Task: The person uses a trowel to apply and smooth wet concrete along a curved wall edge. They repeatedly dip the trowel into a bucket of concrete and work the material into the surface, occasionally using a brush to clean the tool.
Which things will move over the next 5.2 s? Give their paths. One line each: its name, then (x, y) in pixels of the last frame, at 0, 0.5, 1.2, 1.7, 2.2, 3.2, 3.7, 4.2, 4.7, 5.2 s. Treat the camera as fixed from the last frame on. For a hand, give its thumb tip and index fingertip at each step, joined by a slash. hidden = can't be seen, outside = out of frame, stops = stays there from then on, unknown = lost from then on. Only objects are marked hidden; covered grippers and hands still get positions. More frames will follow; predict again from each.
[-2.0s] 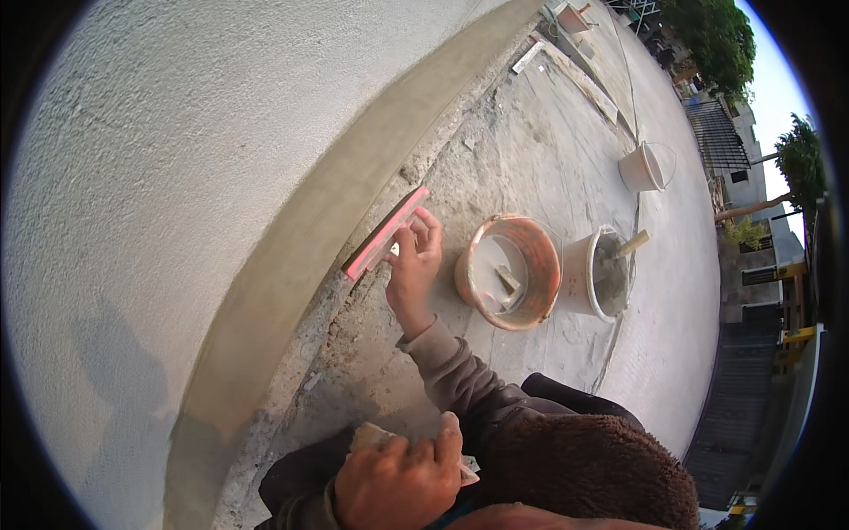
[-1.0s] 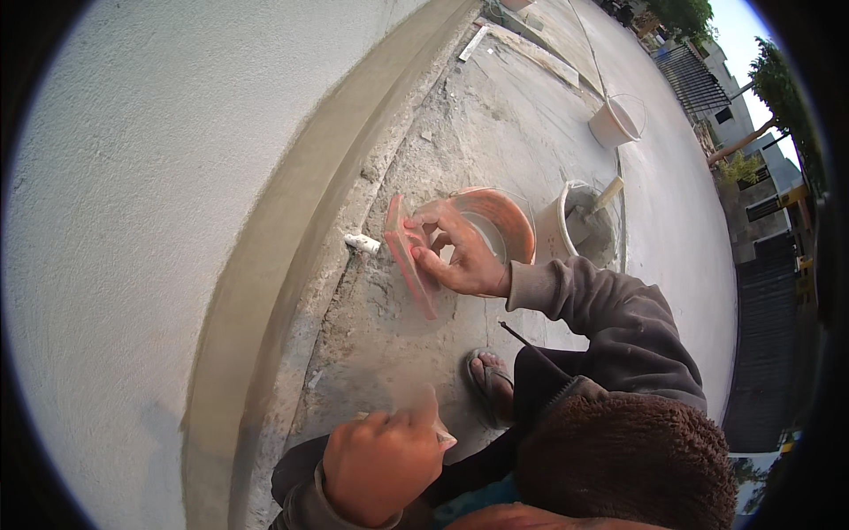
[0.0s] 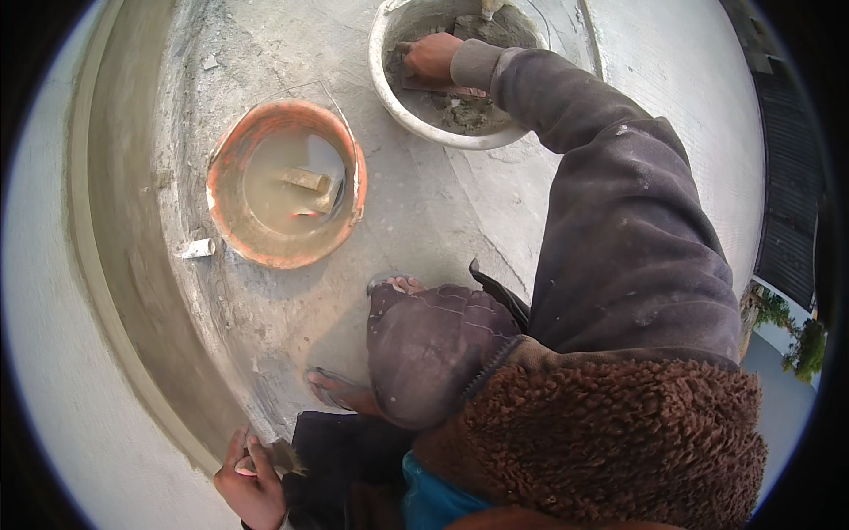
red rectangular hand float (trowel): (438, 82) (319, 158) (158, 331) (146, 288) (178, 331) (206, 386) (133, 289) (130, 255) (133, 222) (181, 358)
paintbrush with red-tipped handle: (267, 461) (285, 466) (281, 476) (272, 501) (273, 503) (222, 497) (233, 493) (232, 504) stops
left hand: (248, 443)/(240, 430) (279, 454)/(261, 440) (303, 478)/(279, 460) (281, 497)/(270, 485) (282, 497)/(269, 485) (230, 505)/(213, 498) (252, 506)/(240, 502) (243, 517)/(233, 507) (239, 509)/(229, 501) (244, 509)/(228, 505)
right hand: (404, 80)/(419, 72) (431, 75)/(437, 68) (158, 326)/(138, 308) (149, 286)/(129, 273) (172, 318)/(159, 300) (198, 372)/(189, 360) (126, 273)/(124, 255) (117, 243)/(112, 225) (115, 208)/(111, 191) (170, 353)/(154, 346)

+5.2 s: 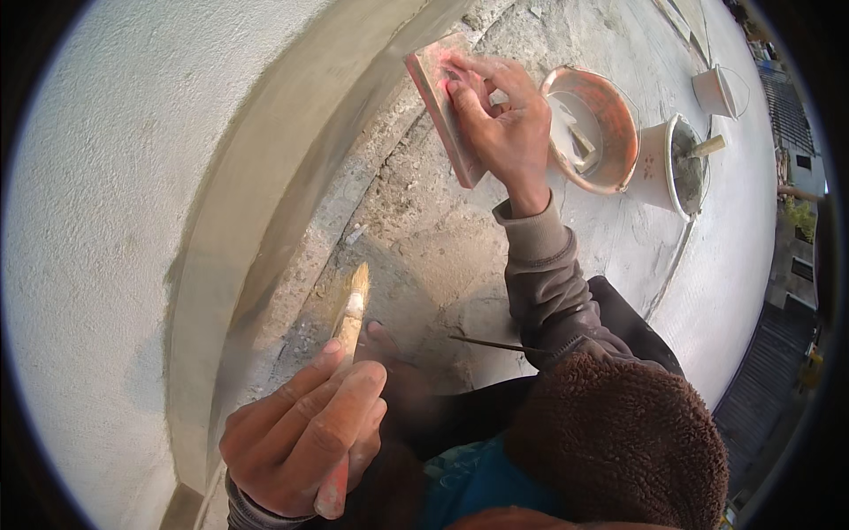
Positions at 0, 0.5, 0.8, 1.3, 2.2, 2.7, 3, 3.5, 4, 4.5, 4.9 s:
red rectangular hand float (trowel): (448, 111) (466, 42) (289, 178) (394, 43) (457, 129) (371, 84) outside outside (490, 120) (436, 20) outside
paintbrush with red-tipped handle: (346, 355) (329, 384) (338, 395) (334, 415) (312, 326) (424, 339) (369, 329) (347, 337) (283, 305) (386, 353) (326, 356)
left hand: (366, 398)/(367, 365) (356, 396)/(374, 416) (370, 412)/(395, 453) (354, 414)/(386, 461) (368, 390)/(343, 359) (452, 380)/(482, 355) (391, 359)/(412, 334) (382, 357)/(385, 319) (370, 350)/(338, 303) (427, 391)/(447, 377) (377, 379)/(369, 332)
right hand: (444, 93)/(444, 65) (453, 1)/outside (302, 156)/(295, 147) (374, 14)/(373, 12) (438, 108)/(429, 78) (357, 68)/(351, 55) outside outside (471, 93)/(458, 79) outside outside

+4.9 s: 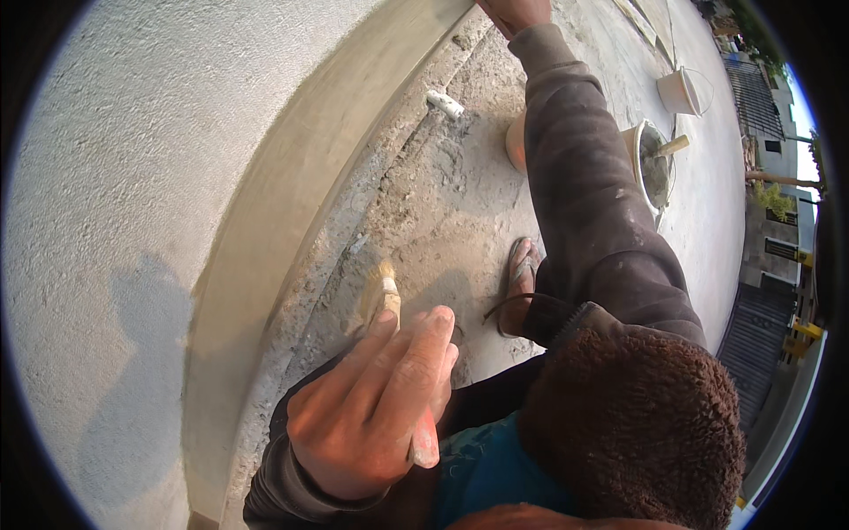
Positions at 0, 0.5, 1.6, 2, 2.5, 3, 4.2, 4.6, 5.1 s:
red rectangular hand float (trowel): (491, 11) outside (467, 0) (340, 219) (315, 205) (393, 72) outside (345, 156) outside
paintbrush with red-tipped handle: (398, 342) (404, 340) (413, 346) (413, 372) (405, 378) (376, 373) (420, 348) (421, 362) (393, 355)
left hand: (441, 352)/(433, 314) (422, 350)/(432, 318) (436, 353)/(439, 313) (434, 376)/(436, 341) (413, 381)/(406, 351) (393, 388)/(376, 368) (453, 363)/(462, 323) (474, 380)/(475, 339) (437, 370)/(433, 331)
right hand: outside outside outside (365, 180)/(375, 165) (326, 185)/(338, 163) (406, 65)/(414, 53) outside (335, 162)/(326, 149) outside

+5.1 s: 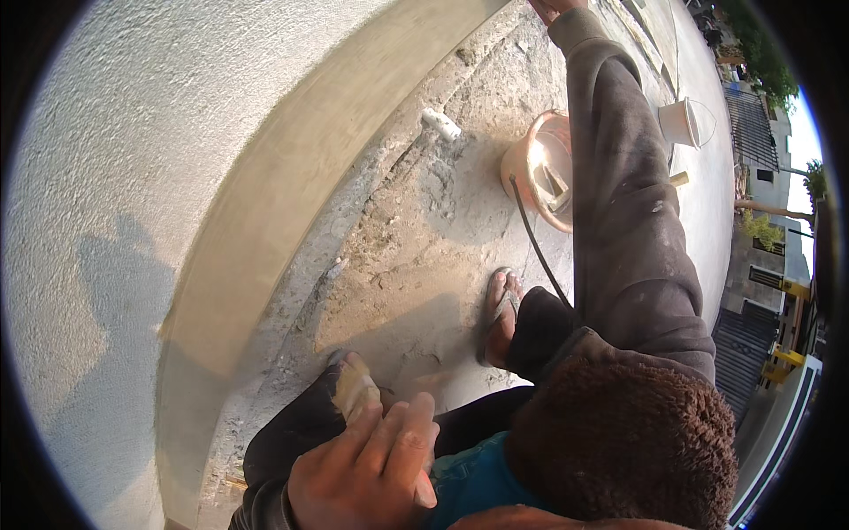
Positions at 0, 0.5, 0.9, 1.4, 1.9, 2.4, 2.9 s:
red rectangular hand float (trowel): (539, 8) (460, 233) (415, 130) (298, 264) (313, 206) (446, 35) (497, 18)
paintbrush with red-tipped handle: (375, 419) (376, 427) (394, 418) (368, 428) (365, 430) (344, 440) (342, 410)
left hand: (420, 434)/(419, 399) (405, 445)/(407, 430) (412, 437)/(426, 427) (376, 449)/(384, 432) (359, 450)/(379, 431) (348, 451)/(337, 431) (350, 420)/(335, 403)
right hand: outside (430, 224)/(423, 191) (442, 113)/(454, 92) (326, 217)/(337, 200) (344, 169)/(356, 151) (465, 26)/(469, 18) (522, 8)/(524, 1)

